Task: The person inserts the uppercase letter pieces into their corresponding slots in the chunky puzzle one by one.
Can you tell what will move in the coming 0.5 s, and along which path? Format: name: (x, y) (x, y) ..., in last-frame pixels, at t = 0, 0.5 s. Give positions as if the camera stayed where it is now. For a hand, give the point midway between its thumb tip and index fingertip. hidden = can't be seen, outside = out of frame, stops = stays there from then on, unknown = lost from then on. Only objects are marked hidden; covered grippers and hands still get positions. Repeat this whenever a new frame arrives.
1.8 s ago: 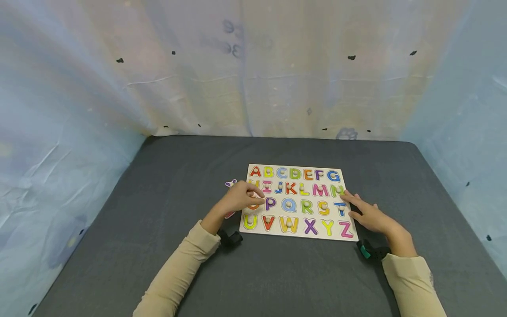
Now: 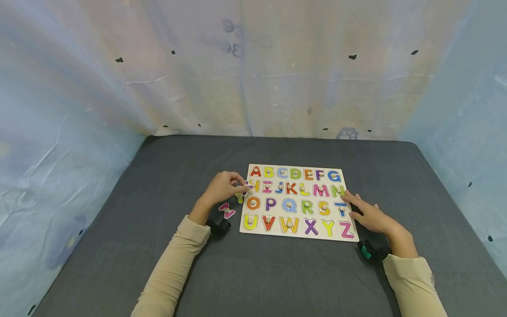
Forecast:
purple letter X piece: (246, 186) (275, 196)
left hand: (243, 189) (272, 197)

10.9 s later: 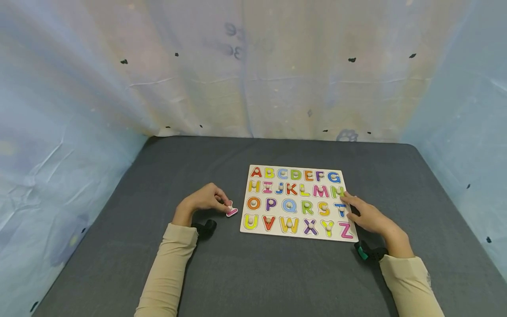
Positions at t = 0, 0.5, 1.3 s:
pink letter Z piece: (230, 209) (244, 206) hidden
left hand: (226, 211) (240, 206) unknown

